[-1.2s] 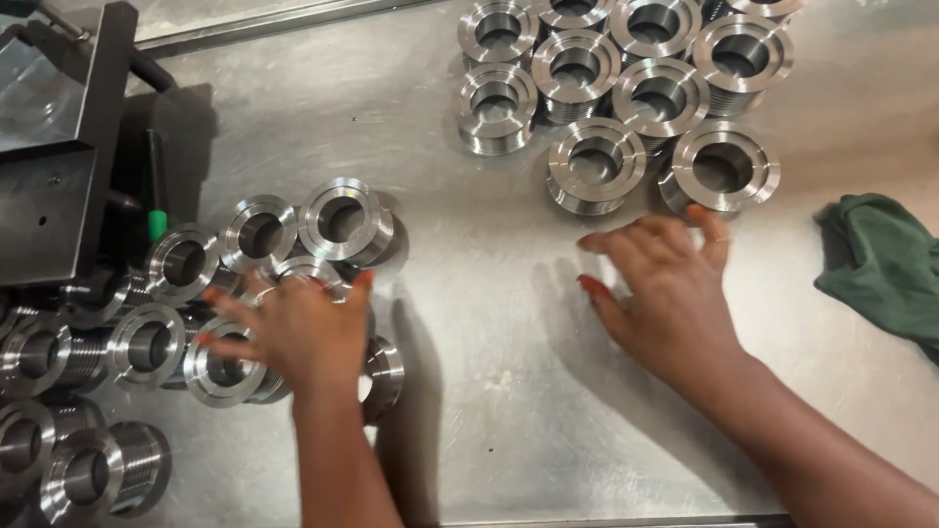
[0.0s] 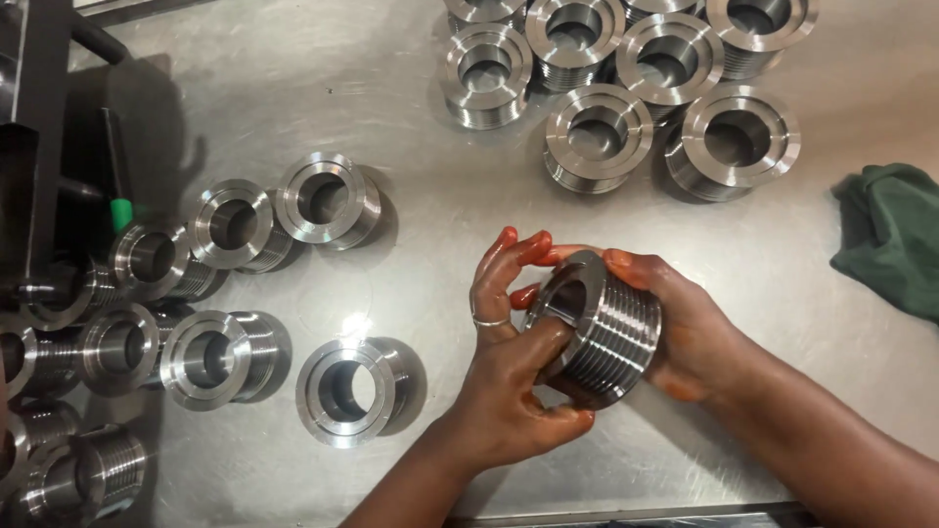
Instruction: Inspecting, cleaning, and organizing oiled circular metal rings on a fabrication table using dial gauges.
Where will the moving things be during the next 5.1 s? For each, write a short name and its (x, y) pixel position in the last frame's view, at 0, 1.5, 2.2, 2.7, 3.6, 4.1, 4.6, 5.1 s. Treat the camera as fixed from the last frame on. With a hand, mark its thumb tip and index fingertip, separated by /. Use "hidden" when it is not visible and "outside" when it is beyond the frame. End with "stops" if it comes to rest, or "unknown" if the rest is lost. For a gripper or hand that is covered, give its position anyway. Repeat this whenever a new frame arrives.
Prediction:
grooved steel ring: (594, 329) (515, 308) (509, 283) (495, 170) stops
grooved steel ring: (329, 201) (329, 201) (329, 201) (352, 256) (608, 343) (597, 336) (589, 340) (553, 290)
left hand: (587, 404)/(593, 335) (440, 283)/(524, 263) (444, 258)/(432, 221) (399, 271)/(355, 256) (596, 415)/(605, 360) (601, 407)/(603, 355) (604, 396)/(587, 365) (476, 298)/(510, 263)
right hand: (618, 269)/(552, 240) (555, 373)/(568, 308) (535, 347)/(528, 302) (572, 257)/(578, 241) (630, 304)/(593, 225) (600, 356)/(591, 247) (567, 404)/(591, 267) (570, 341)/(583, 252)

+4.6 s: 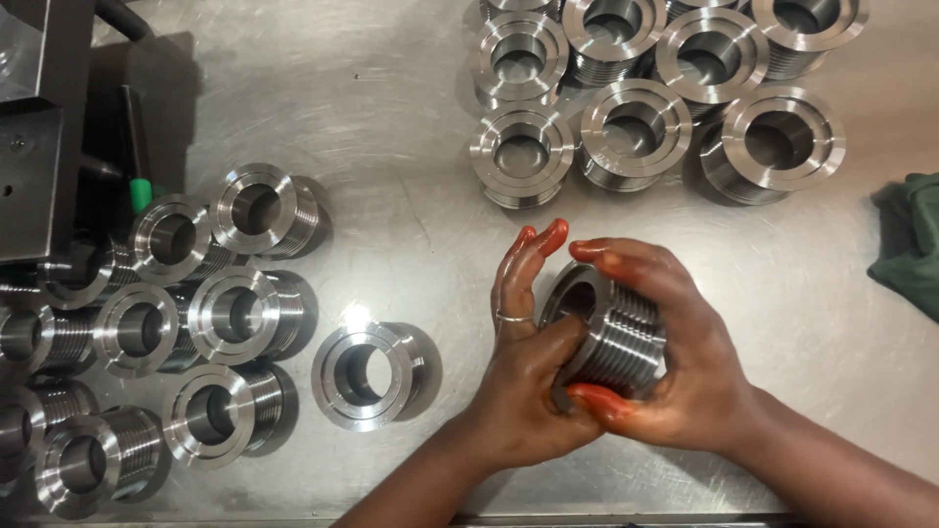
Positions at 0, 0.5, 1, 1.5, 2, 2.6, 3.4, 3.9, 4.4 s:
grooved steel ring: (603, 334) (566, 283) (559, 338) (628, 258) (672, 216) stops
grooved steel ring: (370, 375) (370, 375) (370, 375) (370, 375) (463, 330) (612, 314) (604, 303) (535, 283) (553, 313)
left hand: (616, 393)/(599, 360) (486, 288)/(522, 253) (482, 275)/(547, 252) (430, 343)/(383, 323) (491, 373)/(474, 342) (602, 389)/(618, 342) (627, 374)/(621, 314) (460, 267)/(519, 236) (480, 261)/(544, 228)
right hand: (579, 399)/(610, 257) (581, 335)/(598, 244) (586, 494)/(562, 371) (601, 326)/(615, 284) (547, 370)/(572, 243) (644, 259)/(577, 248) (580, 350)/(594, 239) (566, 341)/(597, 263) (589, 476)/(559, 362)

